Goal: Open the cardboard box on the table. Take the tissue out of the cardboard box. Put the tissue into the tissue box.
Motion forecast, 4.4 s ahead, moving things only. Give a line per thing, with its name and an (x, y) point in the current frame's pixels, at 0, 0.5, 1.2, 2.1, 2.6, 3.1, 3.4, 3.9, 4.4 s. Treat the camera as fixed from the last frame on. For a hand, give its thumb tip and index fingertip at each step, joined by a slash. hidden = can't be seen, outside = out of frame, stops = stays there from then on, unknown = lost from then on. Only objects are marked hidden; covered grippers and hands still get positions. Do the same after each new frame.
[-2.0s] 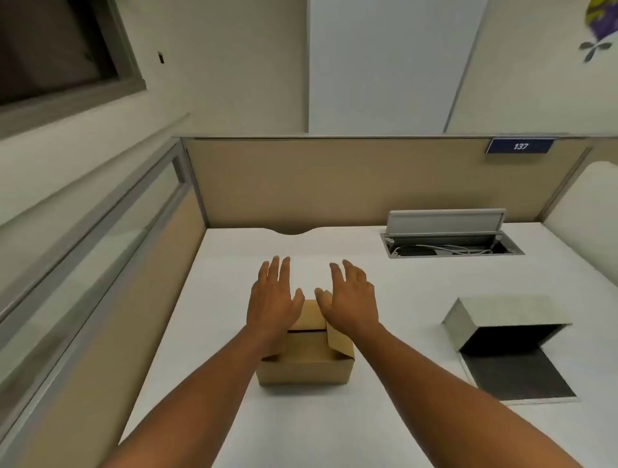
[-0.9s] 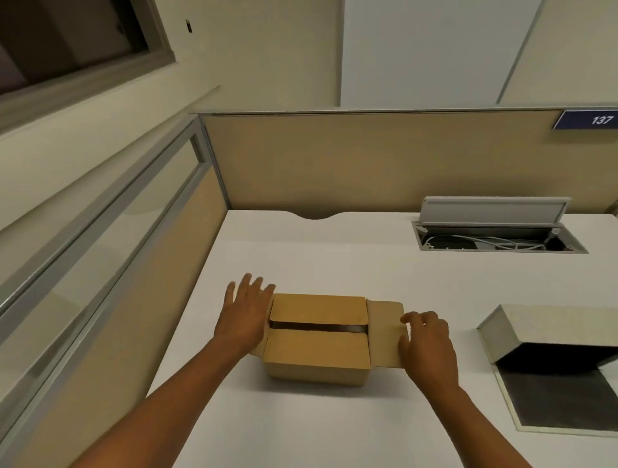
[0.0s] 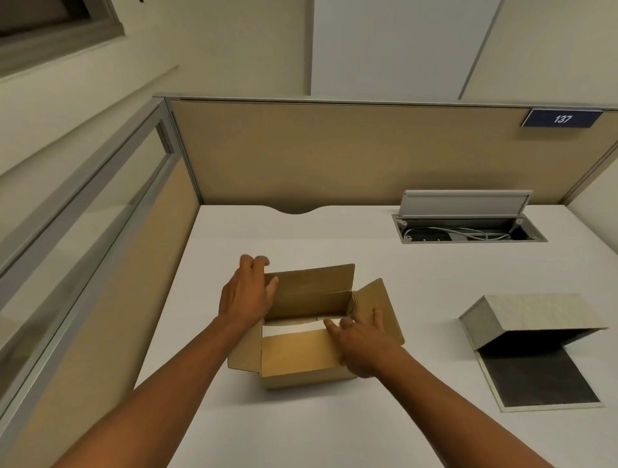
stack of white tissues: (297, 327) (297, 327) (319, 340) (320, 326) (310, 333) (395, 388) (579, 450) outside outside
left hand: (275, 278)/(266, 266) (308, 313)/(311, 304) (310, 365)/(290, 342) (314, 351)/(312, 333) (312, 330)/(315, 293) (359, 320)/(384, 267) (416, 330)/(446, 276) (570, 393)/(582, 321) (578, 301)/(548, 285)
right hand: (347, 350)/(326, 311) (350, 376)/(341, 367) (351, 385)/(345, 373) (350, 381)/(341, 367) (360, 357)/(381, 314) (399, 338)/(442, 272) (471, 345)/(511, 287) outside outside

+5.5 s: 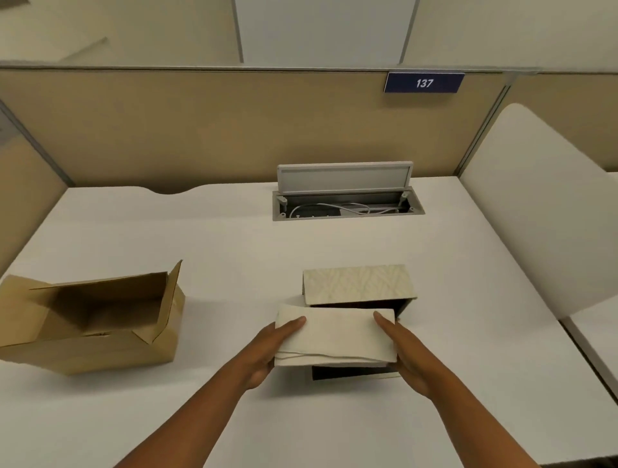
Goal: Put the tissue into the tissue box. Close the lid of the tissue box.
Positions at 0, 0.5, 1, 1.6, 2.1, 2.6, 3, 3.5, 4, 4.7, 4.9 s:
stack of white tissues: (335, 337) (364, 341) (364, 330) (362, 326) (364, 328) (364, 329) (364, 325) (364, 324) (361, 326) (359, 340) (369, 342)
cream patterned tissue box: (357, 294) (357, 294) (357, 294) (357, 294) (357, 294) (357, 294) (357, 294) (357, 294) (361, 293) (370, 313) (370, 319)
left hand: (306, 321)/(306, 323) (335, 327)/(321, 334) (331, 325)/(320, 330) (321, 320)/(309, 322) (320, 319)/(307, 323) (345, 352)/(320, 324) (336, 343)/(316, 323) (346, 343)/(302, 308) (340, 289)/(320, 257) (344, 320)/(328, 287) (345, 329)/(329, 295)
right hand: (373, 315)/(367, 311) (396, 319)/(387, 322) (397, 317)/(390, 321) (403, 312)/(396, 312) (405, 325)/(408, 319) (405, 326)/(407, 320) (404, 325)/(404, 318) (409, 321)/(413, 312) (377, 369)/(367, 335) (384, 356)/(382, 336) (424, 361)/(425, 344)

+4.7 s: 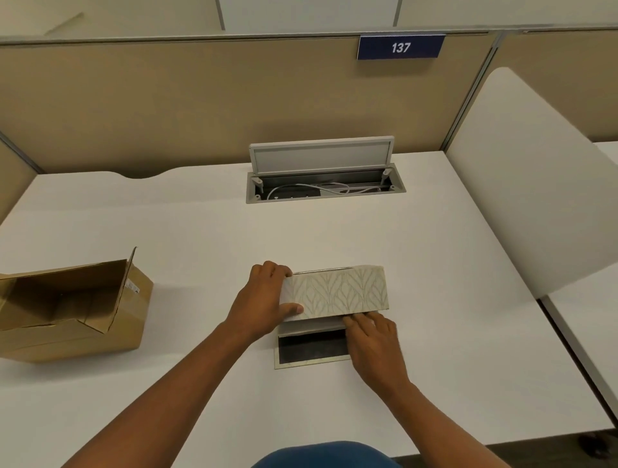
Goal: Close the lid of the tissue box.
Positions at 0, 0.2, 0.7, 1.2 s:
cream patterned tissue box: (333, 297) (333, 303) (330, 319) (330, 326)
left hand: (304, 305)/(289, 271) (304, 314)/(289, 280) (303, 362)/(294, 334) (295, 376)/(293, 349)
right hand: (349, 340)/(346, 320) (387, 344)/(388, 327) (395, 325)/(386, 316) (384, 339)/(385, 329)

